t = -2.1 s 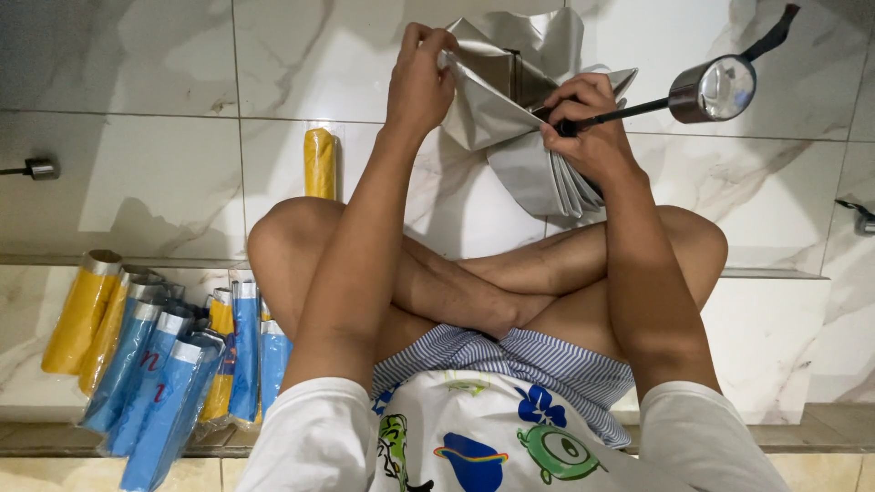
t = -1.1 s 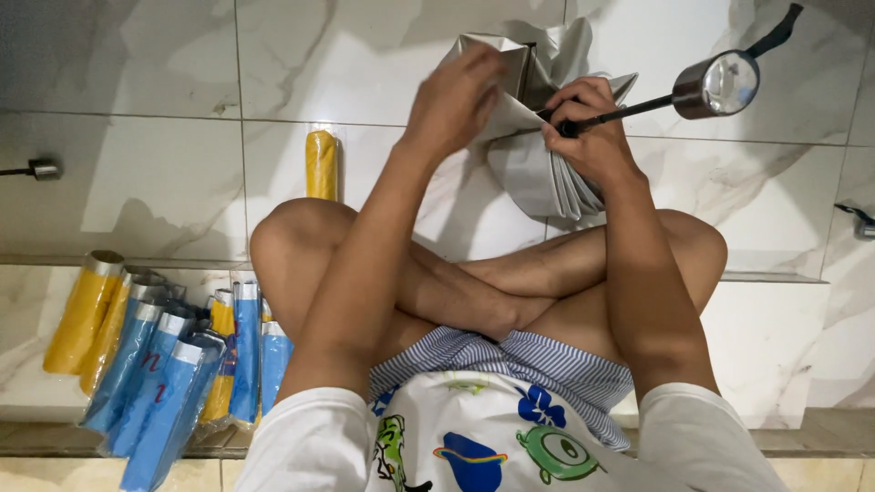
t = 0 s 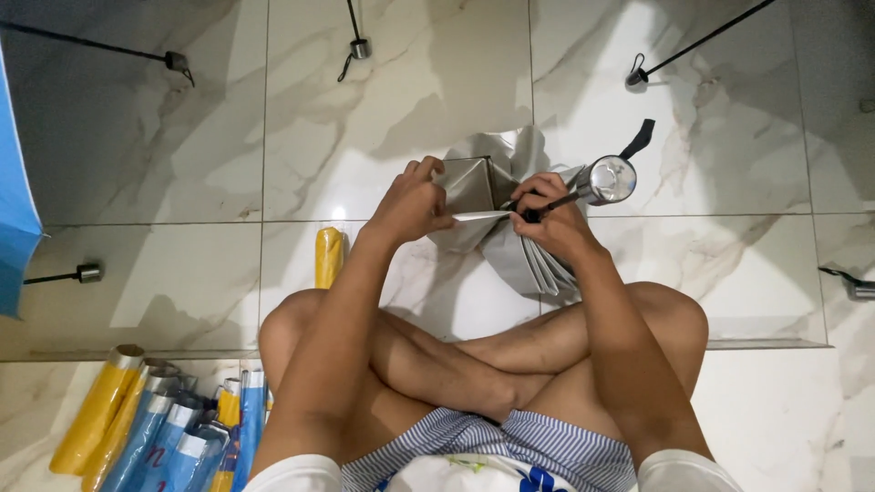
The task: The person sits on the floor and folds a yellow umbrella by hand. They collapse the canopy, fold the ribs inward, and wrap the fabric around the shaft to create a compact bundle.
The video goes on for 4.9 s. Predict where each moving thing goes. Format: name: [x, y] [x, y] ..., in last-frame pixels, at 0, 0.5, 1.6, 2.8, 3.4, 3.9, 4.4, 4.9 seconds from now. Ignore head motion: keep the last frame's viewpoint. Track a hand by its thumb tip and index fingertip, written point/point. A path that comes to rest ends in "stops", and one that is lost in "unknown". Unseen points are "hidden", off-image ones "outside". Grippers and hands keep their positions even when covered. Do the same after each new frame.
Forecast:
yellow umbrella with silver lining: [509, 215] [499, 222] [513, 217] [519, 209] [521, 209] [519, 210] [513, 210] [512, 233]
left hand: [449, 222]/[439, 215] [442, 204]/[462, 178] [466, 238]/[500, 216] [442, 211]/[449, 208] [448, 207]/[452, 208] [460, 239]/[461, 242] [505, 282]/[509, 278] [483, 233]/[490, 230]
right hand: [510, 217]/[523, 218] [497, 222]/[510, 224] [511, 202]/[522, 204] [521, 196]/[533, 199] [524, 196]/[535, 198] [524, 195]/[534, 197] [501, 210]/[515, 206] [503, 235]/[504, 229]

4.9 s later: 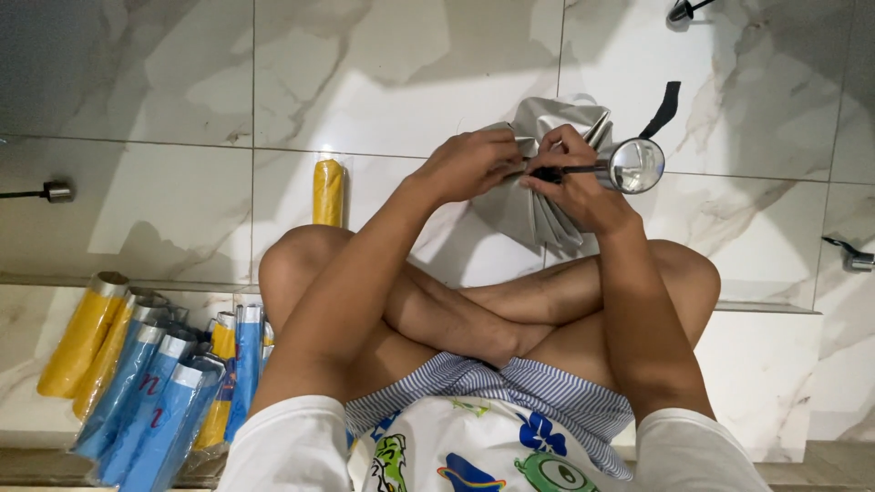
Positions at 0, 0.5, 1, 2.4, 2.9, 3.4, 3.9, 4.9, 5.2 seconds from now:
left hand: [505, 175]/[513, 172] [486, 171]/[524, 157] [473, 154]/[507, 130] [458, 147]/[475, 122] [443, 126]/[463, 122] [434, 130]/[425, 119] [465, 109]/[453, 121] [440, 137]/[439, 140] [444, 139]/[443, 117]
right hand: [526, 179]/[528, 172] [519, 184]/[524, 179] [524, 182]/[526, 178] [542, 167]/[546, 166] [538, 169]/[544, 161] [541, 170]/[548, 163] [543, 167]/[547, 167] [525, 168]/[533, 166] [525, 165]/[533, 163]

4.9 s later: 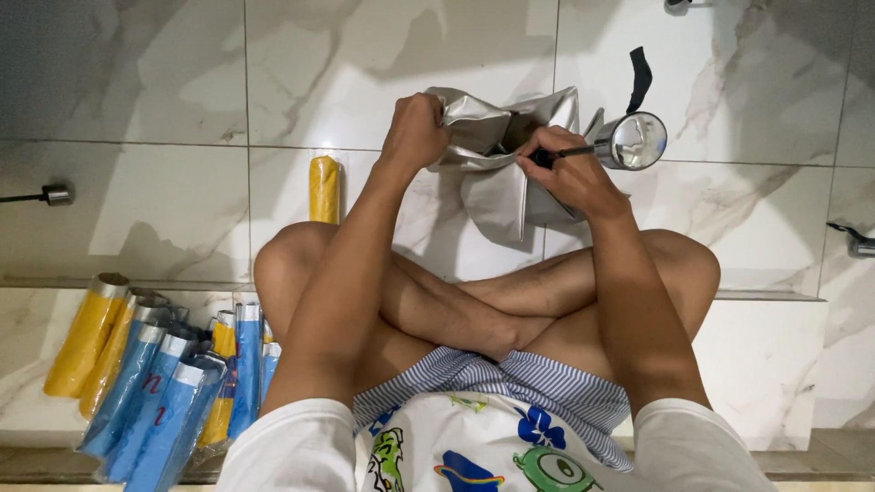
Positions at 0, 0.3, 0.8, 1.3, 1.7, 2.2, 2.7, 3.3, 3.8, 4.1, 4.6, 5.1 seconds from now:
yellow umbrella with silver lining: [522, 160] [521, 159] [521, 157] [529, 159] [535, 153] [544, 145] stops
left hand: [433, 131]/[432, 133] [436, 133]/[436, 110] [451, 149]/[463, 111] [475, 176]/[506, 152] [452, 166]/[476, 154] [459, 144]/[472, 130] [462, 132]/[464, 133] [469, 162]/[466, 167] [502, 207]/[502, 204] [485, 198]/[501, 177] [467, 164]/[493, 141] [473, 168]/[510, 147]
right hand: [519, 160]/[527, 158] [518, 157]/[526, 155] [517, 148]/[526, 146] [518, 135]/[525, 127] [536, 121]/[544, 124] [548, 117]/[556, 120] [548, 117]/[556, 119] [550, 114]/[558, 117] [541, 117]/[552, 119] [541, 120]/[552, 119] [550, 113]/[561, 116] [551, 113]/[562, 116]

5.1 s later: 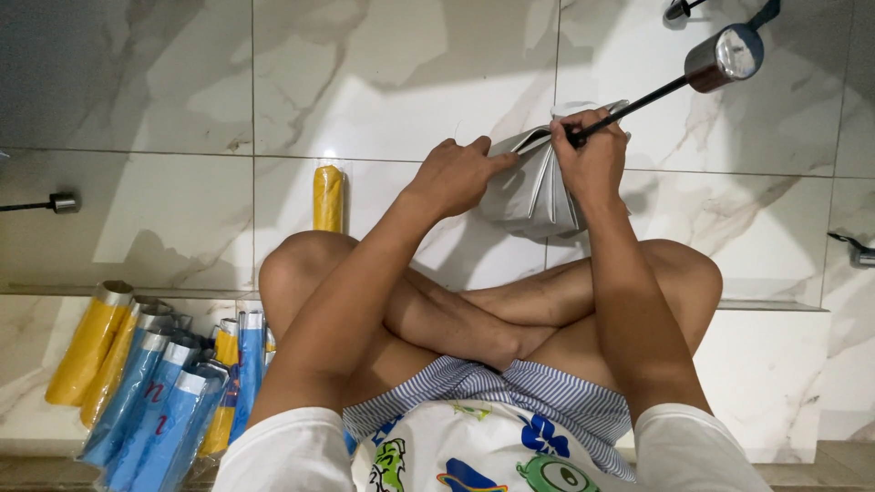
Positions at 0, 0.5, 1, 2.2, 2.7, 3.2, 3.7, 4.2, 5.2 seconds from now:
yellow umbrella with silver lining: [550, 154] [547, 156] [548, 151] [540, 156] [535, 152] [540, 149] [525, 176] [536, 162] [538, 166]
left hand: [476, 177]/[513, 157] [472, 182]/[510, 162] [498, 195]/[497, 195] [528, 201]/[521, 183] [529, 200]/[525, 181] [522, 210]/[528, 182] [449, 142]/[468, 125] [470, 187]/[477, 175] [496, 233]/[493, 227]
right hand: [553, 124]/[564, 126] [549, 125]/[559, 128] [547, 124]/[556, 126] [518, 146]/[529, 145] [520, 138]/[532, 139] [530, 135]/[542, 134] [513, 172]/[519, 171] [539, 141]/[549, 143] [527, 152]/[531, 149]

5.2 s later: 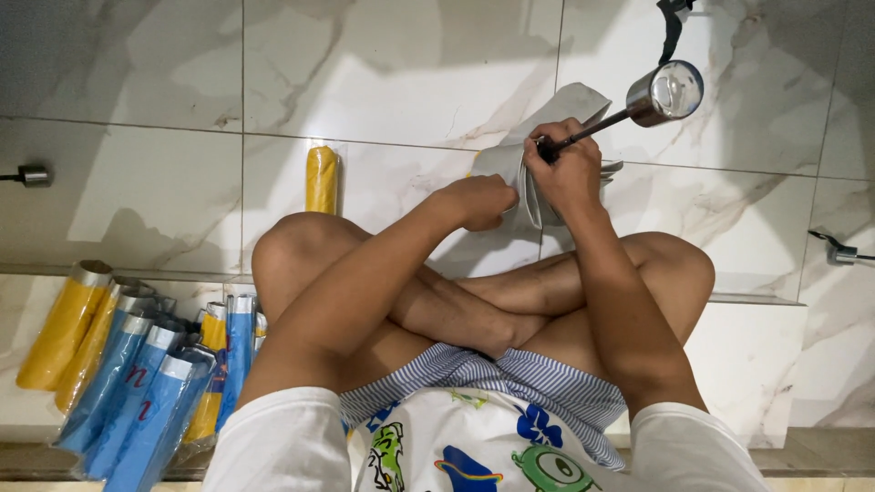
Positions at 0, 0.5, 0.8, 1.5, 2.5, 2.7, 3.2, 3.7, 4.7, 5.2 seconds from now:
yellow umbrella with silver lining: [540, 156] [526, 160] [526, 159] [520, 164] [518, 166] [518, 166] [520, 165] [523, 166] stops
left hand: [495, 223]/[491, 216] [496, 162]/[510, 147] [497, 160]/[513, 149] [500, 156]/[509, 152] [506, 156]/[520, 152] [508, 159]/[518, 155] [507, 154]/[514, 156] [515, 160]/[528, 157] [514, 168]/[519, 159] [482, 151]/[495, 125]
right hand: [530, 142]/[534, 139] [508, 156]/[521, 145] [505, 166]/[525, 140] [506, 172]/[527, 156] [511, 168]/[523, 157] [515, 164]/[522, 157] [512, 164]/[528, 146] [508, 164]/[526, 147] [521, 140]/[544, 129] [523, 149]/[532, 151]

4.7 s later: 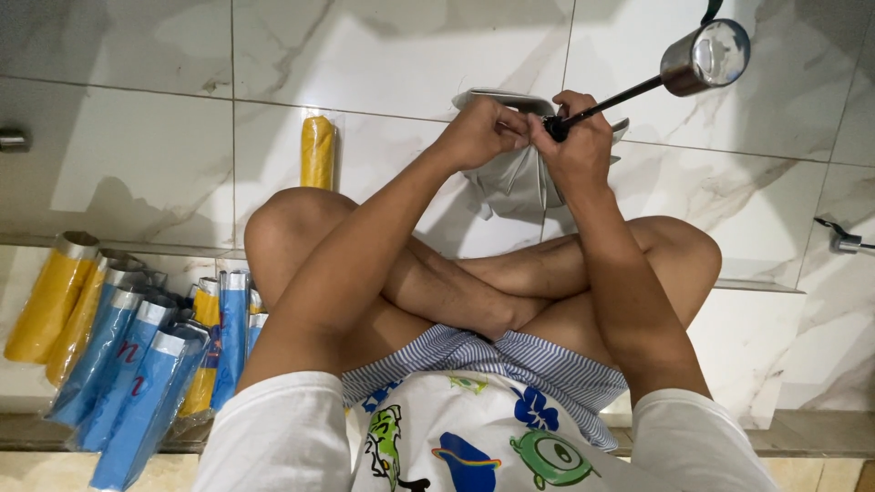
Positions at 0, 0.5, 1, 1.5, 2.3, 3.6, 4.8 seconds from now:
yellow umbrella with silver lining: [537, 142] [534, 149] [536, 149] [540, 155] [592, 98] [580, 106] [576, 105]
left hand: [523, 145]/[529, 135] [490, 125]/[505, 97] [512, 176]/[503, 177] [456, 124]/[466, 125] [513, 137]/[538, 92] [536, 97]/[549, 105] [518, 104]/[530, 108]
right hand: [533, 115]/[558, 103] [534, 125]/[543, 127] [534, 123]/[546, 124] [545, 132]/[552, 135] [653, 99]/[647, 108] [644, 93]/[636, 101] [638, 94]/[628, 103]

